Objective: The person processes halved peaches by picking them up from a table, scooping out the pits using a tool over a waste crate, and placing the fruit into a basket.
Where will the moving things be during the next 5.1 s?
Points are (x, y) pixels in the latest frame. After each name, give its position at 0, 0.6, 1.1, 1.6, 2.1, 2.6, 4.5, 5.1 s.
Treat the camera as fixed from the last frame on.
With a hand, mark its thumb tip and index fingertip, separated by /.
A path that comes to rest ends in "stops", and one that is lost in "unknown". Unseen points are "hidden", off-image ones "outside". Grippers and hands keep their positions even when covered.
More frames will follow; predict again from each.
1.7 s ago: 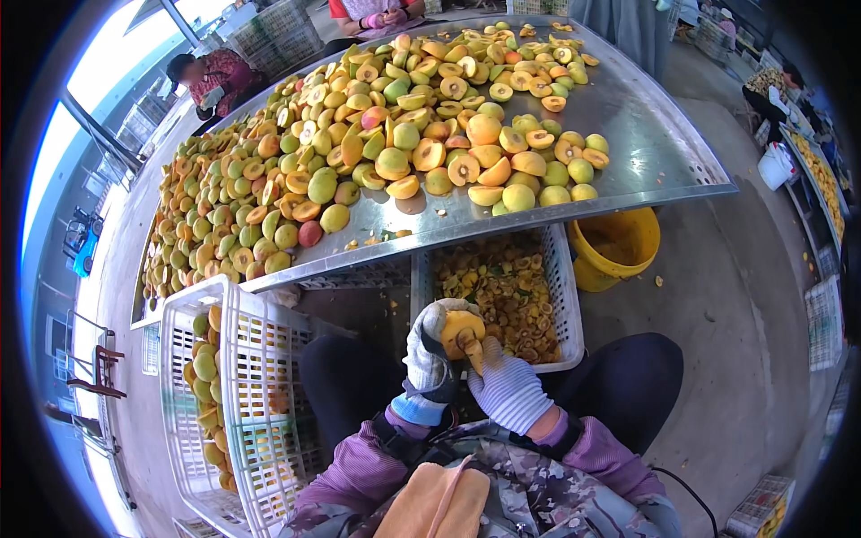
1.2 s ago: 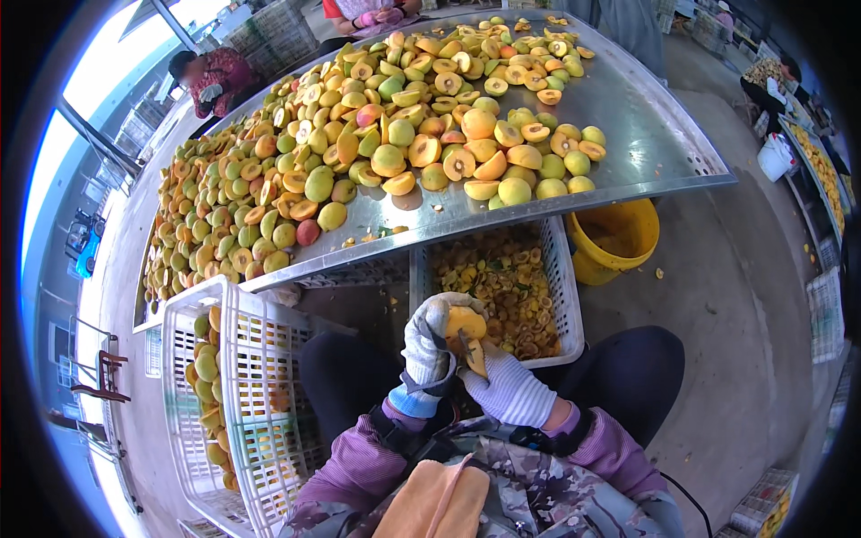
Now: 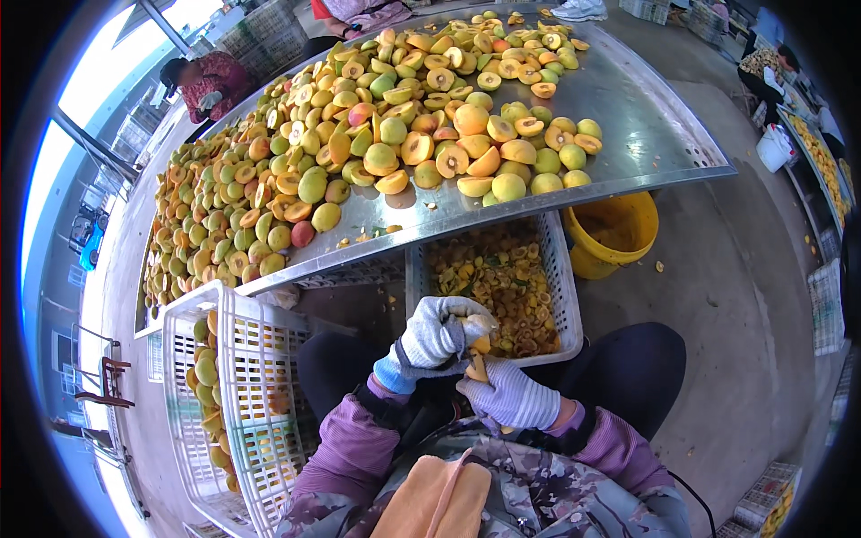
wooden-handled pitting tool: (476, 369) (479, 370) (502, 337) (515, 328) (523, 316) (483, 347) (477, 348) (547, 323)
peach half: (478, 332) (490, 328) (313, 296) (199, 336) (199, 336) (199, 336) (199, 336) hidden
peach half: (391, 182) (391, 182) (391, 182) (391, 182) (431, 232) (451, 316) (391, 303) hidden
left hand: (485, 322)/(491, 324) (499, 324)/(493, 325) (301, 285)/(296, 269) (311, 213)/(301, 186) (425, 249)/(428, 224) (416, 283)/(460, 280) (374, 288)/(373, 271) (244, 287)/(236, 262)
right hand: (459, 388)/(463, 390) (463, 382)/(467, 380) (496, 341)/(495, 347) (500, 340)/(503, 346) (506, 328)/(509, 330) (479, 362)/(495, 342) (469, 368)/(470, 375) (533, 319)/(533, 328)

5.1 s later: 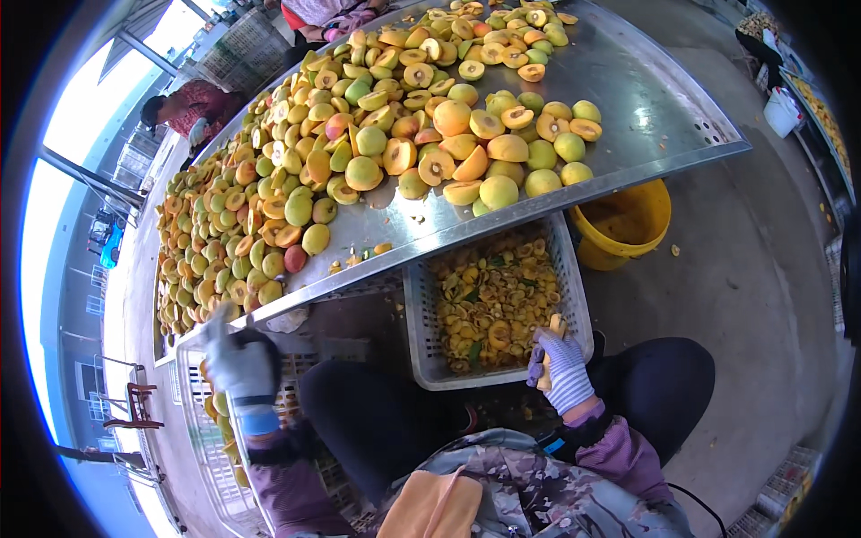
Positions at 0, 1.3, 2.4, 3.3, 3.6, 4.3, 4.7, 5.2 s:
wooden-handled pitting tool: (554, 334) (616, 318) (606, 319) (602, 319) (612, 314) (490, 370) (487, 369) (485, 364)
peach half: (461, 192) (461, 192) (461, 192) (462, 195) (465, 227) (453, 347) (459, 354) (461, 356)
left hand: (239, 328)/(228, 305) (481, 297)/(475, 272) (468, 303)/(471, 282) (451, 212)/(454, 190) (457, 233)/(458, 212) (425, 343)/(462, 312) (434, 356)/(469, 318) (437, 343)/(470, 322)
right hand: (539, 330)/(540, 339) (597, 319)/(599, 324) (585, 323)/(587, 327) (580, 325)/(584, 328) (593, 320)/(592, 321) (487, 385)/(501, 365) (488, 384)/(500, 363) (490, 379)/(503, 356)

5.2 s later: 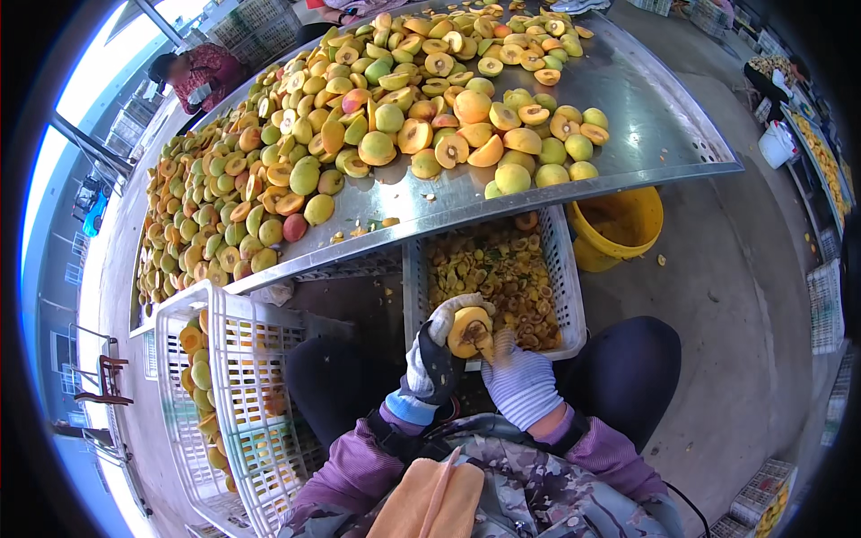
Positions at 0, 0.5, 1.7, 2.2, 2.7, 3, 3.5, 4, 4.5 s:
wooden-handled pitting tool: (484, 346) (478, 354) (488, 369) (492, 365) (514, 341) (530, 333) (544, 331) (505, 334) (493, 338)
peach half: (468, 331) (471, 330) (520, 318) (499, 323) hidden hidden hidden hidden hidden
peach half: (511, 179) (511, 179) (511, 179) (511, 179) (511, 179) (511, 179) (499, 163) (486, 299) (489, 321)
left hand: (447, 315)/(477, 299) (445, 316)/(479, 324) (516, 306)/(507, 327) (458, 277)/(502, 306) (184, 330)/(163, 311) (366, 201)/(383, 154) (490, 185)/(499, 147) (465, 290)/(483, 271) (486, 307)/(500, 302)
right hand: (488, 361)/(502, 339) (470, 370)/(483, 348) (468, 376)/(464, 357) (476, 384)/(485, 400) (497, 350)/(500, 356) (514, 341)/(515, 346) (525, 342)/(528, 341) (499, 345)/(518, 333) (492, 356)/(507, 331)

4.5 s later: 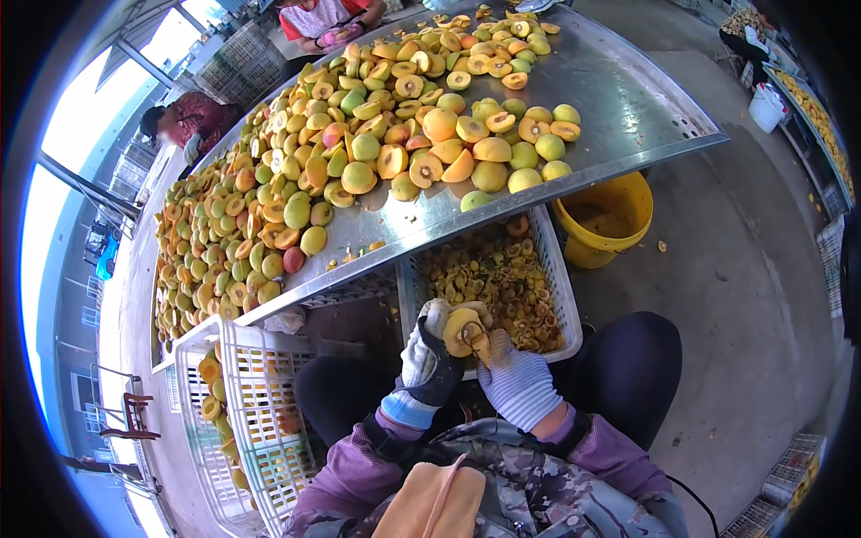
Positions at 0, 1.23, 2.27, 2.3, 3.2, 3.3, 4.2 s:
wooden-handled pitting tool: (480, 346) (499, 362) (501, 338) (506, 337) (494, 335) (480, 337) (469, 359)
peach half: (461, 331) (497, 314) hidden hidden hidden hidden hidden
peach half: (425, 169) (425, 169) (425, 169) (425, 169) (405, 248) (420, 281) (461, 332)
left hand: (455, 318)/(474, 312) (503, 294)/(505, 318) (281, 275)/(268, 248) (313, 251)/(306, 222) (373, 233)/(416, 233) (382, 260)/(431, 260) (446, 310)/(477, 328)
right hand: (481, 363)/(493, 338) (483, 387)/(480, 387) (492, 347)/(493, 352) (490, 348)/(490, 354) (484, 351)/(498, 329) (471, 353)/(488, 332) (453, 379)/(458, 359)

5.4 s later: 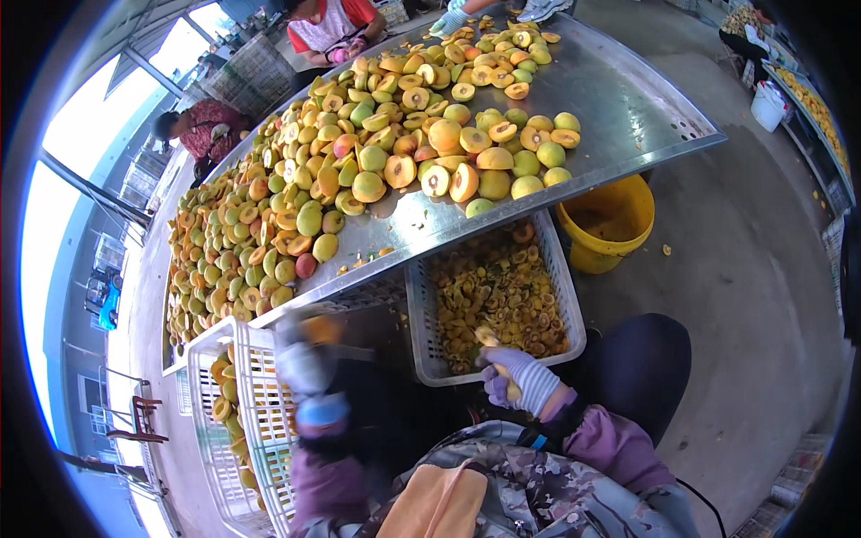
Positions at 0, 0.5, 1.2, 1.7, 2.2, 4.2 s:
wooden-handled pitting tool: (492, 350) (514, 340) (496, 335) (479, 343) (473, 356) (488, 343)
pale peach half: (435, 180) (435, 180) (425, 243) (455, 321) (459, 328) hidden
left hand: (299, 328)/(300, 317) (354, 227)/(341, 192) (416, 242)/(423, 239) (462, 328)/(453, 302) (428, 307)/(468, 312) (210, 388)/(202, 384)
right hand: (475, 360)/(475, 372) (499, 347)/(495, 354) (488, 347)/(505, 331) (481, 359)/(494, 336) (470, 372)/(484, 349) (482, 349)/(480, 356)

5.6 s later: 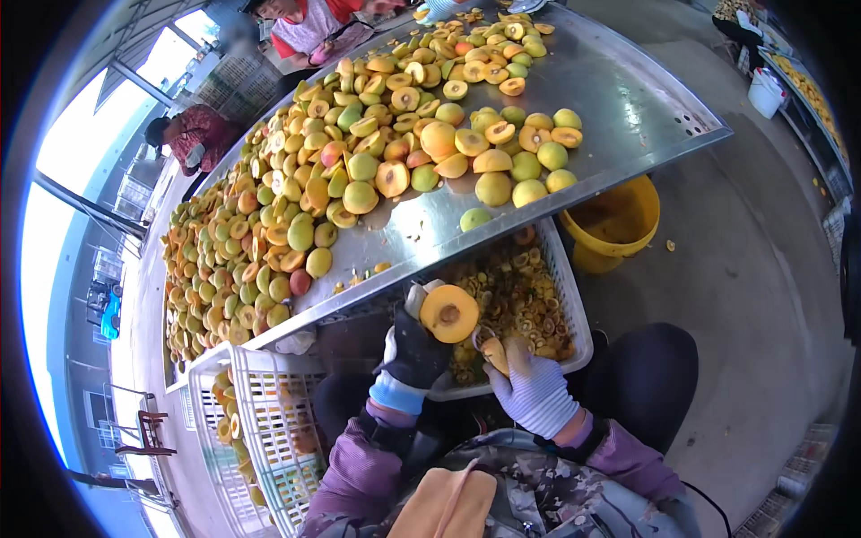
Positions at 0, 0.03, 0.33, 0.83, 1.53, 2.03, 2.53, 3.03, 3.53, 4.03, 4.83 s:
wooden-handled pitting tool: (494, 354) (491, 354) (484, 355) (487, 362) (483, 379) (482, 382) (518, 362) (536, 340) (501, 351) (479, 365) (480, 382)
orange peach half: (449, 313) (452, 318) (463, 339) (466, 347) (480, 346) (484, 349) hidden hidden hidden hidden hidden
peach half: (359, 198) (359, 198) (359, 198) (359, 198) (359, 198) (359, 198) (359, 198) (359, 198) (405, 284) (458, 348) (470, 345)
left hand: (403, 288)/(445, 287) (407, 293)/(445, 290) (451, 325)/(455, 304) (452, 329)/(467, 310) (464, 323)/(484, 323) (446, 311)/(499, 328) (187, 379)/(166, 364) (369, 213)/(355, 187) (358, 271)/(401, 266) (422, 330)/(463, 319) (443, 330)/(479, 333)
right hand: (492, 371)/(508, 352) (490, 371)/(505, 352) (485, 372)/(500, 351) (486, 379)/(500, 352) (467, 401)/(469, 395) (473, 404)/(479, 413) (504, 363)/(504, 371) (521, 351)/(523, 357) (486, 369)/(500, 350) (480, 381)/(497, 362) (462, 401)/(462, 390)

